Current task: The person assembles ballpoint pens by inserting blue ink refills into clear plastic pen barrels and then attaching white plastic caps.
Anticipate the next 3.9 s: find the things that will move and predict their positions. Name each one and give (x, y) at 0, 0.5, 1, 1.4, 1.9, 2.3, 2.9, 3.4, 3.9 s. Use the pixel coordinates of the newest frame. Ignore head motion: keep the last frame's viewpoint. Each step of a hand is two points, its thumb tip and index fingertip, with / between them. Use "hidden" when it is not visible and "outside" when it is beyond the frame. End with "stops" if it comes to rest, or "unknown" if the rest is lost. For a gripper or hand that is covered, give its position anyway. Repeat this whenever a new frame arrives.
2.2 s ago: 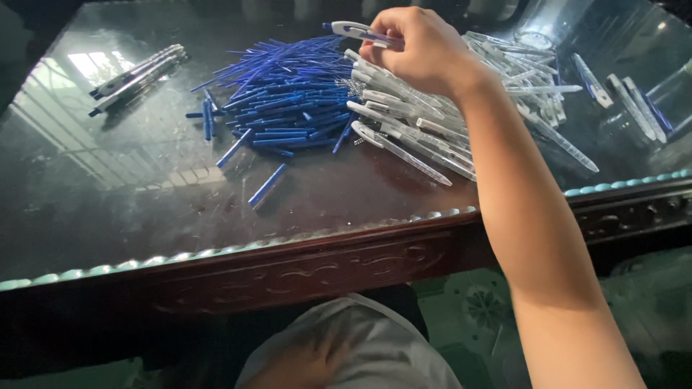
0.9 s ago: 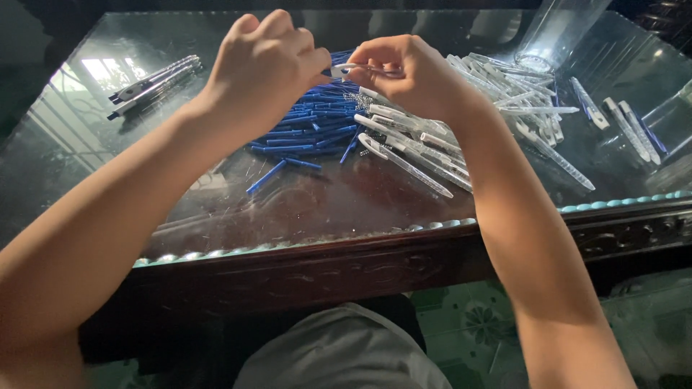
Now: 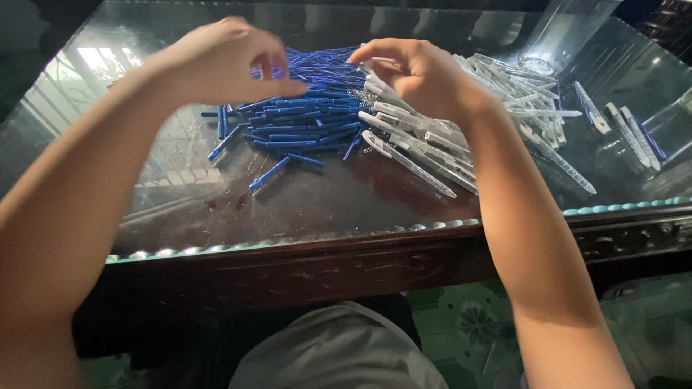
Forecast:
clear pen with white clip: (389, 65) (405, 68) (442, 48) (421, 57) hidden hidden hidden hidden hidden
clear pen with white clip: (160, 72) (160, 72) (160, 72) (160, 72) (160, 72) (156, 75) (239, 68) (348, 59) (345, 63)
left hand: (305, 94)/(282, 80) (252, 38)/(254, 38) (186, 41)/(192, 35) (139, 73)/(135, 72) (176, 90)/(134, 74) (183, 89)/(130, 78) (324, 58)/(311, 61) (308, 65)/(299, 57) (320, 53)/(294, 99)
right hand: (377, 73)/(351, 68) (383, 78)/(362, 73) (404, 72)/(381, 70) (404, 64)/(393, 51) (398, 62)/(398, 43) (392, 55)/(393, 42) (323, 67)/(318, 20) (341, 58)/(340, 61) (343, 69)/(310, 40)

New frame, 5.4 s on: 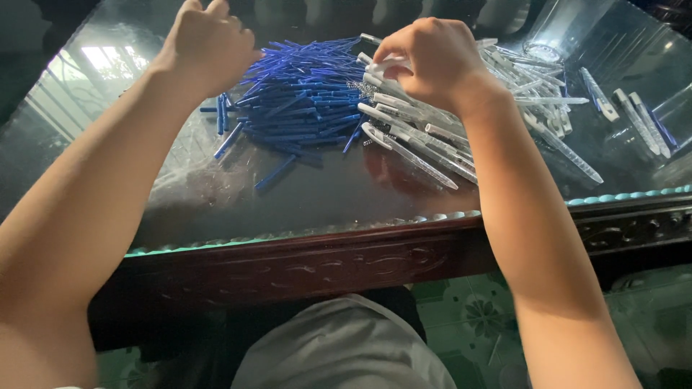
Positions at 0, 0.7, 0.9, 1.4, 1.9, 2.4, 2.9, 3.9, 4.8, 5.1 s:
clear pen with white clip: (164, 77) (164, 77) (168, 74) (315, 16) (368, 52) (366, 51) (397, 48) (425, 41) hidden hidden
clear pen with white clip: hidden hidden hidden hidden (170, 75) (170, 75) hidden hidden outside (341, 42)
left hand: (259, 53)/(231, 53) (151, 80)/(145, 88) (177, 81)/(146, 88) (287, 17)/(274, 21) (329, 44)/(290, 54) (314, 34)/(303, 67) (296, 93)/(272, 89) (255, 36)/(249, 40) (178, 22)/(207, 8) (314, 29)/(306, 47)
right hand: (388, 70)/(378, 62) (410, 51)/(387, 35) (403, 56)/(387, 28) (328, 56)/outside (345, 56)/(343, 55) (345, 59)/(317, 39) (366, 58)/(360, 40) (387, 68)/(360, 64) (366, 33)/outside (332, 51)/(319, 20)

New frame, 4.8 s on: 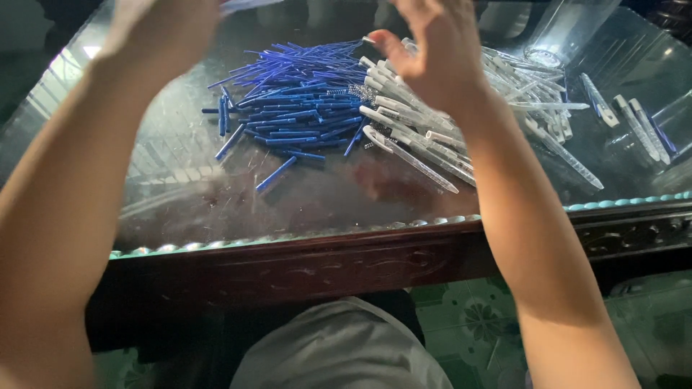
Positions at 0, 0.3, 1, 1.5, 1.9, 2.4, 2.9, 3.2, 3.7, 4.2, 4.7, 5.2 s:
clear pen with white clip: (251, 3) (348, 47) (355, 64) (352, 66) (370, 87) (379, 69) (380, 55) (378, 51) (414, 28) (404, 58) (416, 62) (429, 49)
blue plastic pen tube: hidden hidden hidden hidden hidden (334, 74) (332, 51) (334, 49) (311, 20) hidden hidden hidden
thin blue ink refill: hidden hidden hidden hidden hidden (388, 69) (387, 57) (384, 52) (376, 26) hidden hidden hidden
left hand: (185, 25)/(213, 11) (319, 33)/(311, 51) (317, 55)/(294, 87) (318, 51)/(305, 86) (325, 73)/(318, 76) (330, 75)/(319, 85) (330, 49)/(304, 80) (328, 44)/(309, 74) (278, 19)/(255, 46) (318, 85)/(289, 56) (268, 40)/(266, 35) (243, 47)/(258, 36)
right hand: (370, 37)/outside (338, 55)/(325, 24) (339, 68)/(317, 54) (335, 61)/(316, 53) (350, 72)/(331, 86) (352, 89)/(346, 67) (348, 70)/(333, 39) (348, 55)/(335, 40) (377, 26)/(368, 10) (370, 63)/(343, 48) (379, 67)/(372, 67) (393, 68)/(380, 58)

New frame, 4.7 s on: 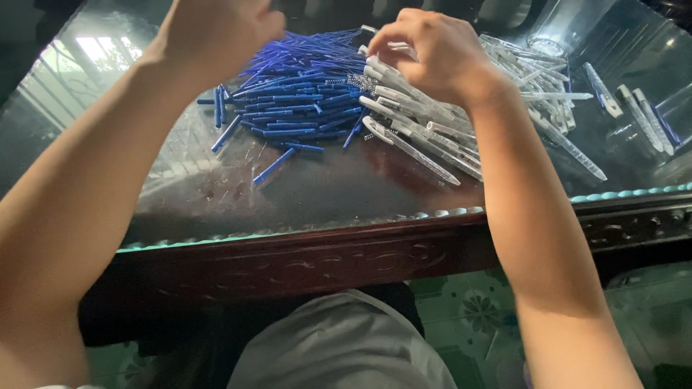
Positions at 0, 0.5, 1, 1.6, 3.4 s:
clear pen with white clip: (416, 50) (429, 36) (435, 27) (394, 68) (407, 26)
left hand: (264, 28)/(262, 22) (239, 35)/(254, 24) (259, 22)/outside (318, 59)/(306, 66) (242, 54)/(280, 24)
right hand: (378, 56)/(371, 56) (392, 57)/(380, 47) (408, 31)/(385, 17) (362, 78)/(369, 77) outside/(386, 31)

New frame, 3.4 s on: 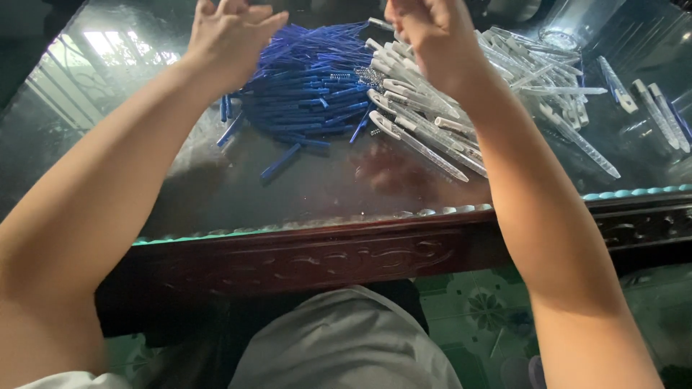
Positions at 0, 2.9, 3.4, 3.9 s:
clear pen with white clip: (416, 22) (423, 29) (435, 28) (415, 42)
right hand: outside/(395, 27) (391, 29)/(367, 12) (401, 22)/(378, 8) (373, 44)/(354, 20)

